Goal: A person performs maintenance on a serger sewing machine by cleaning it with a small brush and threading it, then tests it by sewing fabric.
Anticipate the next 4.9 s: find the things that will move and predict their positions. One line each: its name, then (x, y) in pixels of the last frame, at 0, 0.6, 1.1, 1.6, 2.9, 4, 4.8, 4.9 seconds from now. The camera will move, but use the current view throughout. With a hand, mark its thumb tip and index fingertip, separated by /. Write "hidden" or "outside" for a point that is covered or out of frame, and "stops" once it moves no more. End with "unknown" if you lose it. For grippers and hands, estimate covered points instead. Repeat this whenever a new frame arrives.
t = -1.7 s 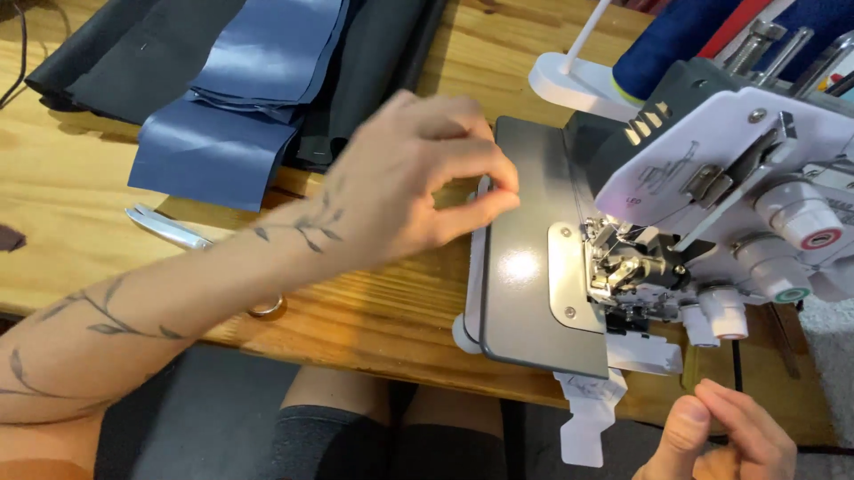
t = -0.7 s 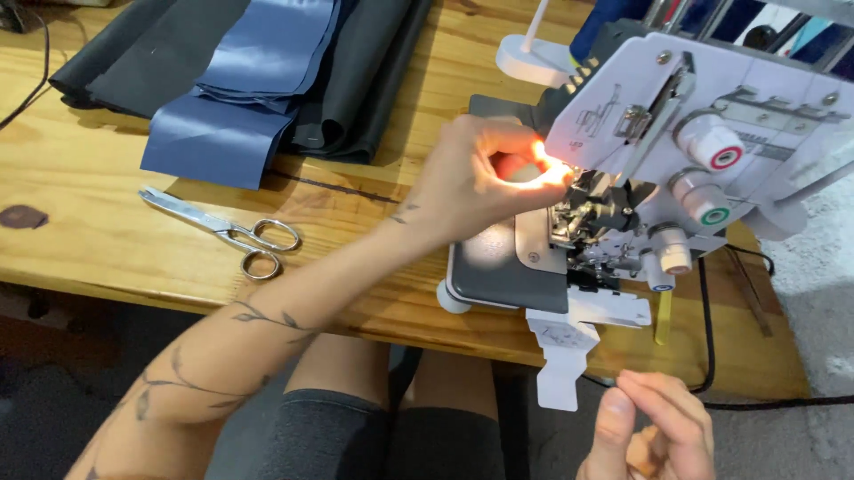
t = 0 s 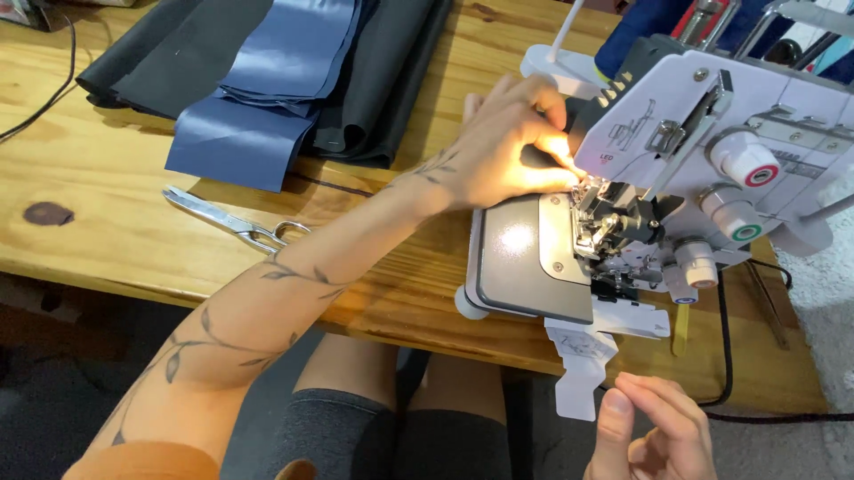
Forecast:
thin dark sewing thread: hidden (538, 129) (520, 175) (530, 182) (494, 252) (441, 253) (487, 279) (488, 283)
left hand: (575, 185)/(567, 169) (479, 46)/(477, 52) (392, 112)/(392, 113) (455, 164)/(498, 142) (425, 276)/(428, 265) (403, 287)/(400, 288) (464, 358)/(475, 365) (464, 362)/(474, 372)
right hand: (621, 384)/(625, 380) (590, 380)/(598, 376) (561, 374)/(565, 370) (540, 373)/(545, 367) (475, 389)/(476, 387) outside (502, 426)/(534, 411) (515, 424)/(548, 408)

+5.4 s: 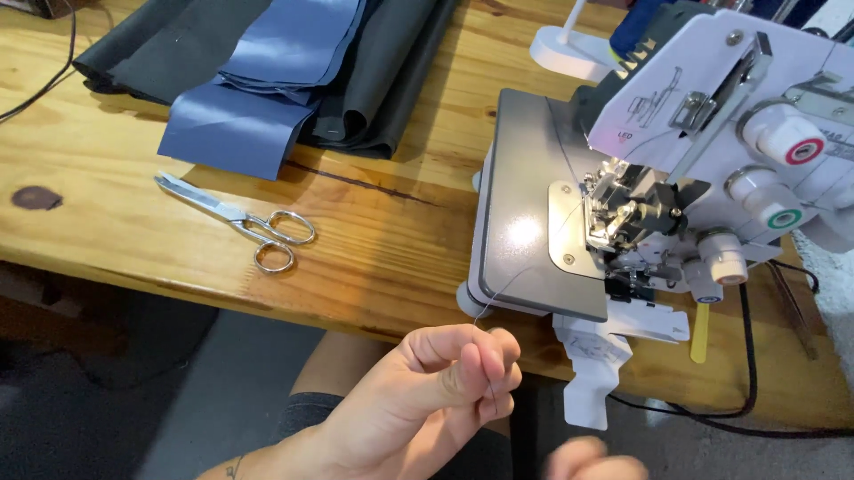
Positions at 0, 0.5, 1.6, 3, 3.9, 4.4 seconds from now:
metal tweezers: (793, 309) (793, 309) (793, 309) (793, 309) (641, 470) (595, 425)
thin dark sewing thread: (507, 284) (508, 296) (552, 296) (501, 335) (545, 305) (558, 298)
left hand: (481, 352)/(501, 359) (519, 399)/(527, 395) (562, 401)/(574, 420) (446, 363)/(460, 374) (539, 393)/(548, 392) (539, 373)/(550, 376)
right hand: (551, 426)/(589, 471) (559, 415)/(554, 411) (613, 465)/(636, 413) (836, 355)/(833, 342) outside (619, 442)/(631, 442)

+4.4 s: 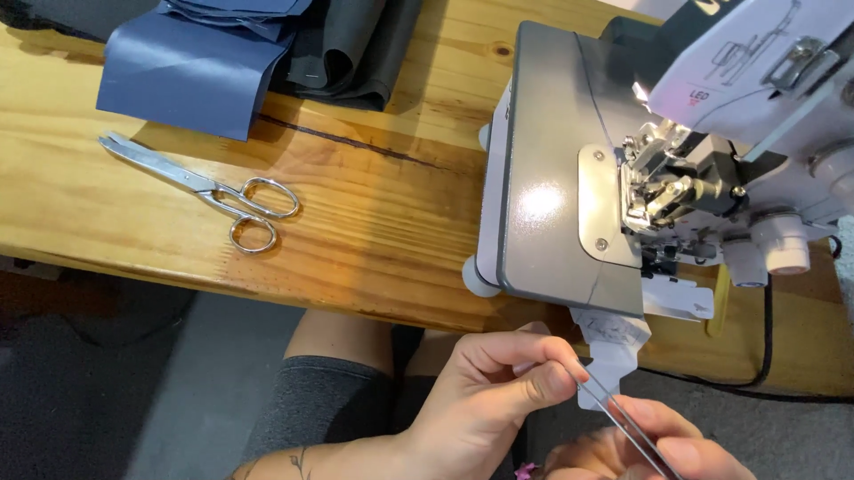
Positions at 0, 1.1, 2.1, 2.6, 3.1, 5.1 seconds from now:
metal tweezers: (631, 429) (592, 410) (684, 237) (654, 151) (662, 167) (815, 232)
thin dark sewing thread: (594, 287) (606, 287) (597, 289) (612, 256) (615, 260) (703, 168)
left hand: (571, 374)/(582, 374) (536, 348)/(551, 350) (554, 295)/(560, 251) (541, 289)/(560, 261) (541, 284)/(559, 261) (554, 301)/(562, 264)
right hand: (654, 442)/(665, 441) (597, 404)/(611, 435) (711, 365)/(731, 353) (668, 277)/(695, 306) (669, 268)/(692, 296) (833, 284)/outside

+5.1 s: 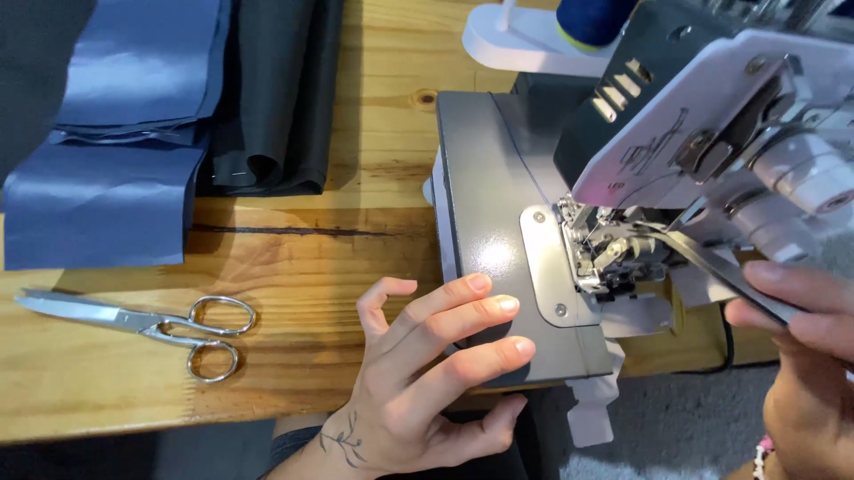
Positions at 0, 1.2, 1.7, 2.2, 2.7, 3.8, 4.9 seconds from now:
metal tweezers: (731, 279) (686, 240) (692, 246) (684, 254) (765, 335) (769, 374) (652, 320)
thin dark sewing thread: (627, 203) (621, 189) (628, 190) (636, 191) (645, 192) (623, 299) (542, 198)
left hand: (522, 385)/(520, 352) (516, 369)/(523, 351) (485, 274)/(510, 252) (527, 176)/(522, 161) (507, 138)/(493, 144) (575, 85)/(565, 104) (549, 178)/(529, 154)
right hand: (758, 302)/(795, 315) (735, 246)/(743, 245) (718, 247)/(717, 274) (707, 229)/(726, 274) (808, 336)/(759, 338) (791, 375)/(833, 413) (662, 331)/(729, 391)

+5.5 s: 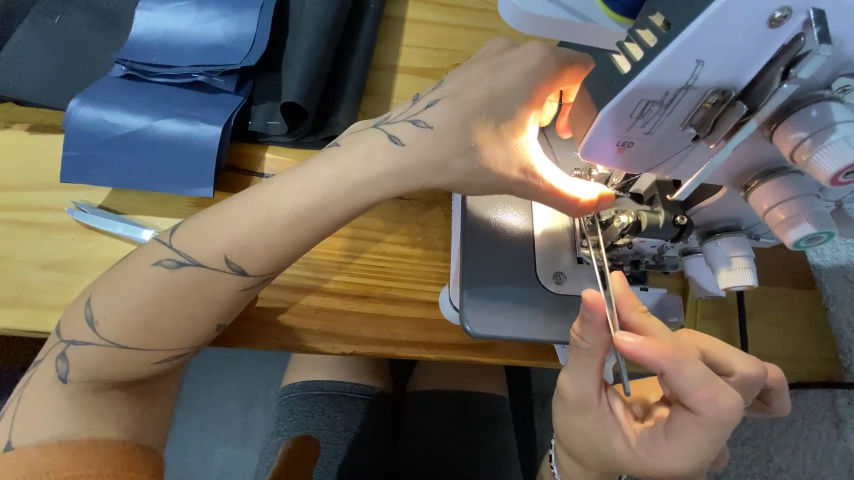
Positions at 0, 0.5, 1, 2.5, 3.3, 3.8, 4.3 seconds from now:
metal tweezers: (607, 296) (692, 348) (713, 344) (673, 287) (681, 291) (705, 291) (711, 286)
left hand: (609, 216)/(557, 137) (562, 172)/(531, 148) (550, 106)/(527, 88) (544, 78)/(566, 84) (561, 78)/(570, 86) (570, 128)/(555, 107) (523, 155)/(513, 141)
right hand: (597, 289)/(642, 347) (716, 393)/(764, 418) (734, 366)/(777, 395) (733, 292)/(686, 294) (695, 288)/(700, 297) (714, 286)/(739, 327) (723, 286)/(741, 320)

